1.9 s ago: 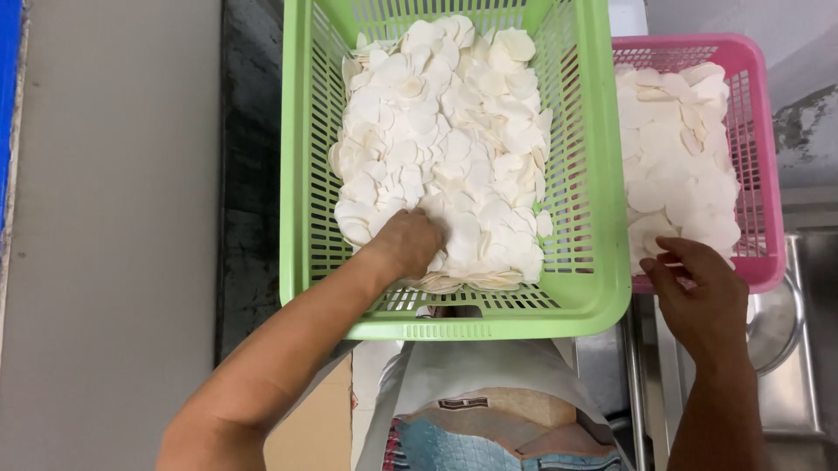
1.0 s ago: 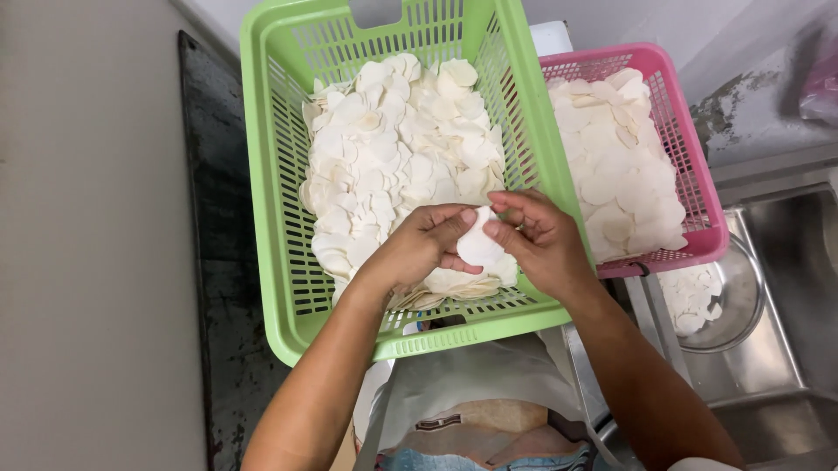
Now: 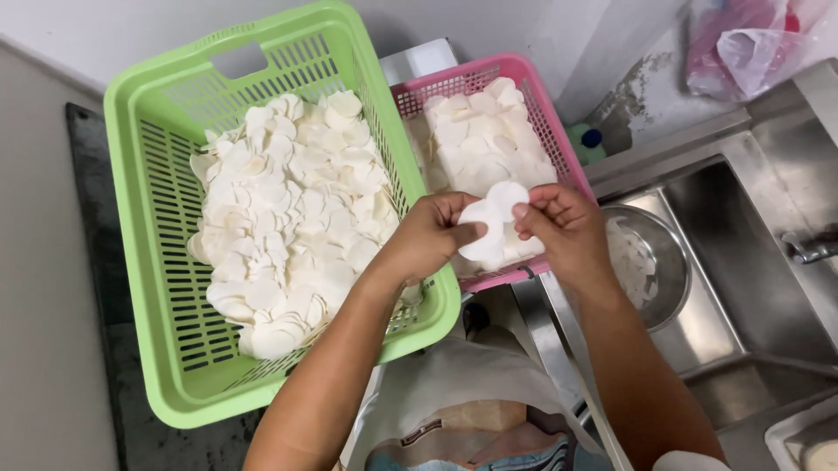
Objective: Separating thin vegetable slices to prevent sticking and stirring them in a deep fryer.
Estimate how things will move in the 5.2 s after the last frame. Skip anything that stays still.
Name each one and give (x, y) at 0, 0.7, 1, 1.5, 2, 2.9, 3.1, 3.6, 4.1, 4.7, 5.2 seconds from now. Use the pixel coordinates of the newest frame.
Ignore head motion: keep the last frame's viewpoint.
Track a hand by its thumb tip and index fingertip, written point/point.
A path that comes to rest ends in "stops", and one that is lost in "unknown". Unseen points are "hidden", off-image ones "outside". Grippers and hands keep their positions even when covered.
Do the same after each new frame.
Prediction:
small stack of white vegetable slices: (492, 222) (487, 205) hidden hidden hidden hidden hidden hidden hidden hidden hidden
round white vegetable slice: (508, 200) (534, 170) (544, 184) hidden hidden hidden hidden hidden hidden hidden hidden
small stack of white vegetable slices: hidden hidden hidden hidden hidden (461, 207) (473, 209) (488, 207) (472, 187) (522, 206) (525, 215)
broken white vegetable slices: hidden hidden hidden hidden hidden hidden hidden hidden (526, 199) (646, 236) (680, 269)
left hand: (494, 226)/(496, 215) (481, 198)/(490, 191) (482, 182)/(466, 139) (344, 278)/(324, 265) (335, 286)/(321, 243) (462, 205)/(460, 177) (482, 215)/(474, 177) (481, 214)/(475, 187) (475, 168)/(478, 177) (531, 192)/(530, 193) (531, 204)/(534, 195)
right hand: (516, 210)/(525, 196) (539, 178)/(537, 186) (551, 186)/(565, 187) (532, 208)/(544, 191) (527, 238)/(530, 221) (516, 190)/(502, 188) (502, 208)/(496, 201) (531, 196)/(522, 188) (544, 178)/(531, 189) (646, 229)/(643, 240) (672, 268)/(682, 277)

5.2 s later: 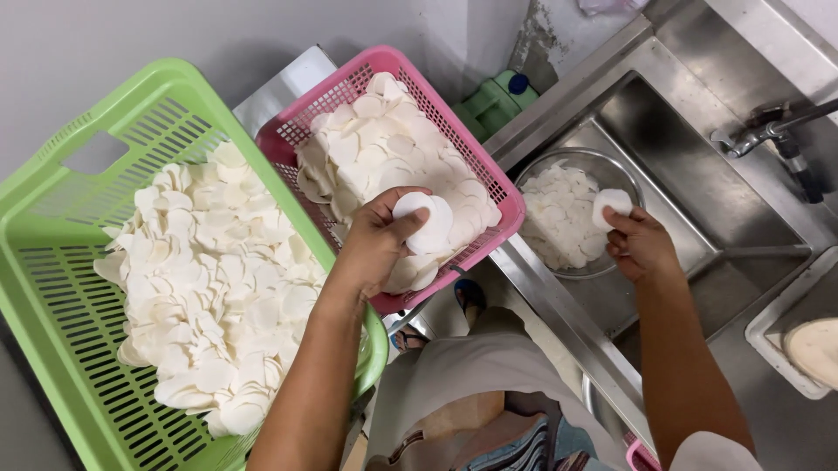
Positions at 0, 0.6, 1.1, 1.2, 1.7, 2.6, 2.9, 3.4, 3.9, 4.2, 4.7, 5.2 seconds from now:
small stack of white vegetable slices: (423, 221) (370, 224) (350, 235) (347, 236) (384, 227) (386, 206) (374, 181) hidden hidden hidden hidden hidden
white vegetable slice fragments: hidden hidden hidden hidden hidden hidden hidden hidden (425, 226) (442, 184) (617, 185) (514, 190)
left hand: (423, 210)/(427, 197) (369, 213)/(371, 198) (344, 225)/(345, 210) (341, 227)/(342, 211) (372, 210)/(378, 216) (384, 198)/(384, 195) (395, 201)/(371, 170) (384, 198)/(349, 164) (370, 196)/(349, 176) (383, 202)/(367, 183) (580, 184)/(586, 160) (403, 181)/(398, 159)
right hand: (603, 208)/(616, 214) (452, 184)/(464, 197) (410, 147)/(414, 142) (407, 149)/(411, 139) (386, 212)/(385, 199) (414, 203)/(406, 171) (429, 224)/(416, 203) (425, 228)/(420, 215) (424, 236)/(420, 229) (436, 195)/(438, 192) (632, 188)/(622, 173) (523, 148)/(489, 181)

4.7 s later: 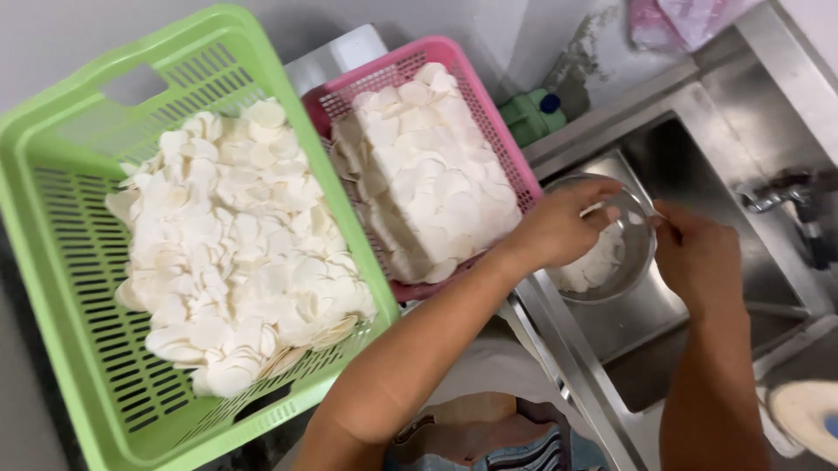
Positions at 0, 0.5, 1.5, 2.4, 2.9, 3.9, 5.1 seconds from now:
white vegetable slice fragments: (644, 217) (548, 203) hidden hidden hidden hidden hidden
small stack of white vegetable slices: hidden hidden hidden (325, 228) (393, 186) (395, 113) hidden
left hand: (615, 208)/(622, 187) (449, 172)/(445, 150) (283, 279)/(257, 263) (337, 243)/(317, 206) (383, 196)/(376, 187) (376, 121)/(333, 146) (195, 316)/(181, 293)
right hand: (659, 222)/(651, 206) (567, 163)/(523, 190) (485, 213)/(485, 201) (386, 234)/(383, 197) (430, 188)/(434, 168) (415, 102)/(417, 88) (457, 173)/(452, 159)

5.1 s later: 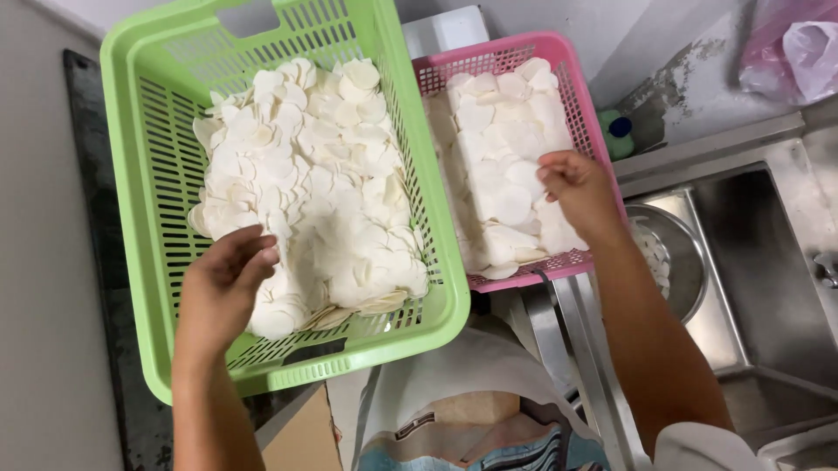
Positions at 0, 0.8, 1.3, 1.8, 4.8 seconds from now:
left hand: (273, 256)/(261, 230) (262, 296)/(262, 274) (291, 302)/(287, 269) (250, 298)/(257, 263) outside
right hand: (544, 175)/(541, 160) (431, 172)/(421, 168) (408, 295)/(390, 284) (381, 267)/(372, 256) outside

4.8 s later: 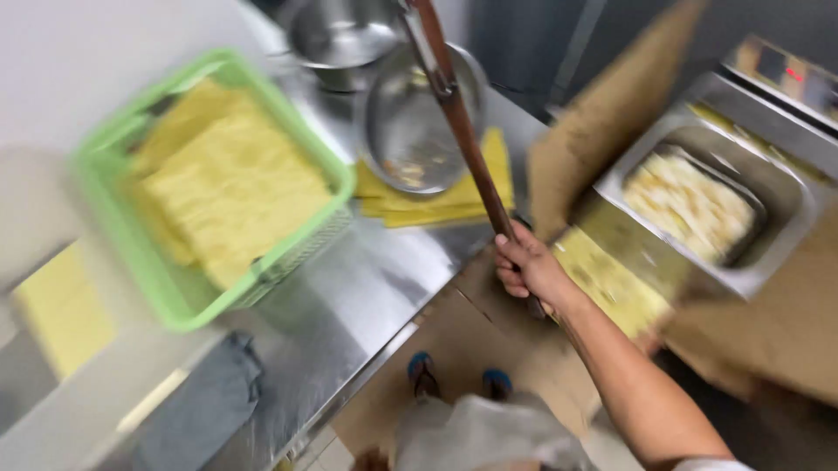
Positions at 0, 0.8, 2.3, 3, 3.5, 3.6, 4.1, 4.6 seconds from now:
wooden-handled mesh skimmer: (461, 124) (784, 284) (796, 282) (787, 318) (786, 328) (802, 306) (834, 329) (799, 280)
left hand: (381, 433)/(377, 422) (588, 307)/(579, 294) (614, 278)/(615, 287) (463, 313)/(463, 317) (478, 298)/(479, 298) (479, 298)/(481, 298) (467, 304)/(468, 301) (468, 302)/(471, 301)
right hand: (498, 230)/(494, 223) outside/(816, 441) outside/(778, 468) outside outside outside outside outside

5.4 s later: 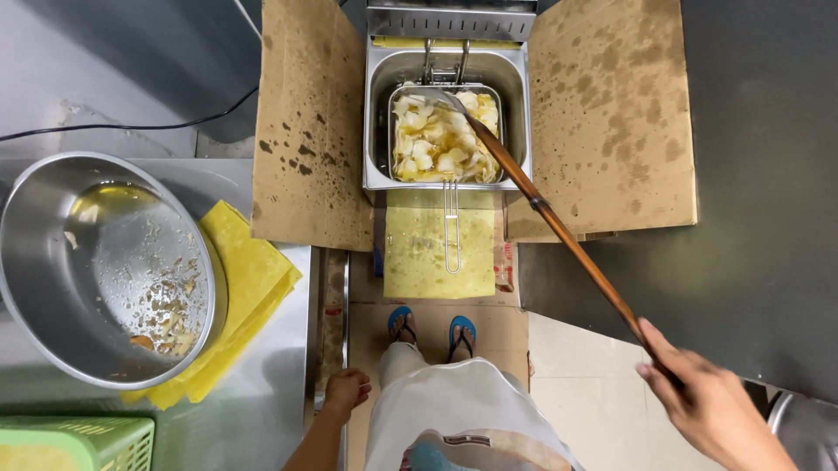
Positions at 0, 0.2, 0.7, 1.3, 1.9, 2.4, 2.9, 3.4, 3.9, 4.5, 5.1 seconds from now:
wooden-handled mesh skimmer: (537, 204) (530, 218) (542, 226) (524, 274) (515, 236) (516, 212) (528, 200) (541, 195) (541, 211) (538, 202) (537, 194)
left hand: (363, 379)/(366, 372) (362, 377)/(364, 368) (374, 344)/(376, 343) (557, 332)/(549, 313) (444, 258)/(431, 248) (449, 268)/(451, 267) (439, 264)/(444, 266) (446, 272)/(448, 270) (443, 259)/(443, 264) (454, 252)/(452, 251) (457, 257)/(450, 254)
right hand: (644, 375)/(642, 320) (653, 385)/(644, 325) (635, 399)/(635, 348) (552, 427)/(577, 385) (551, 334)/(561, 305) (552, 298)/(559, 269) (580, 290)/(583, 258) (585, 289)/(589, 256) (593, 294)/(593, 264) (585, 299)/(589, 267) (581, 285)/(584, 254)

